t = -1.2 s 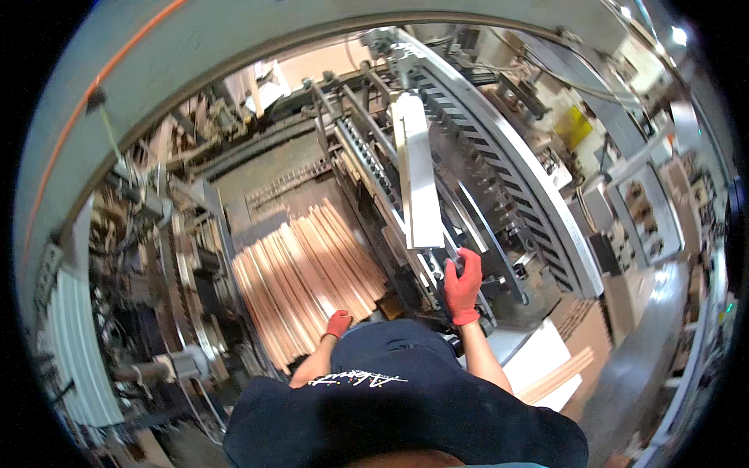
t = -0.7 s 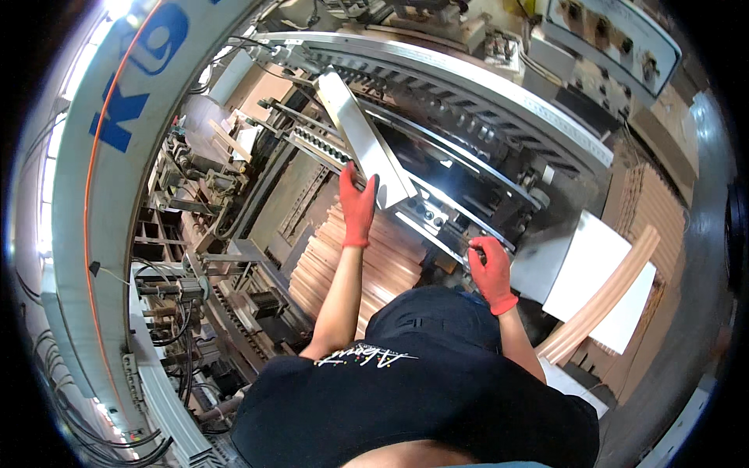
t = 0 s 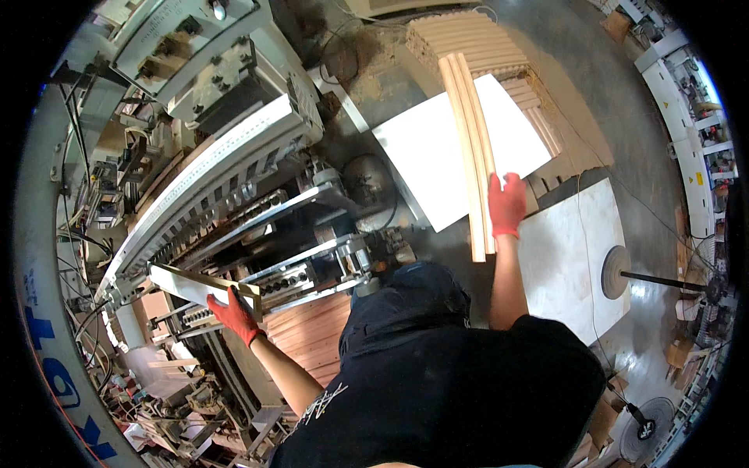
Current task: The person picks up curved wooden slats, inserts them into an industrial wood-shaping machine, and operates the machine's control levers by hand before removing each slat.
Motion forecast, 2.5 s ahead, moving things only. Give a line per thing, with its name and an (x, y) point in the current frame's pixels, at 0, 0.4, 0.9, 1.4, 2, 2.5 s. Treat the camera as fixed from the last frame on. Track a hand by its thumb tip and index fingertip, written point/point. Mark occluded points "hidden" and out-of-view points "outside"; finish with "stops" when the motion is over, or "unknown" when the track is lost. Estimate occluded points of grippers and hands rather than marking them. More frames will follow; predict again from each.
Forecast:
curved wooden slat: (483, 143) (489, 144) (477, 53) (184, 353) (141, 332) (205, 325)
left hand: (228, 288)/(208, 293) (228, 288)/(210, 292) (231, 293)/(207, 304) (298, 282)/(271, 240) (196, 327)/(169, 317) (217, 288)/(216, 284)
right hand: (494, 177)/(505, 176) (496, 194)/(500, 186) (517, 177)/(526, 168) (372, 233)/(369, 233) (342, 235)/(334, 228) (334, 269)/(321, 256)

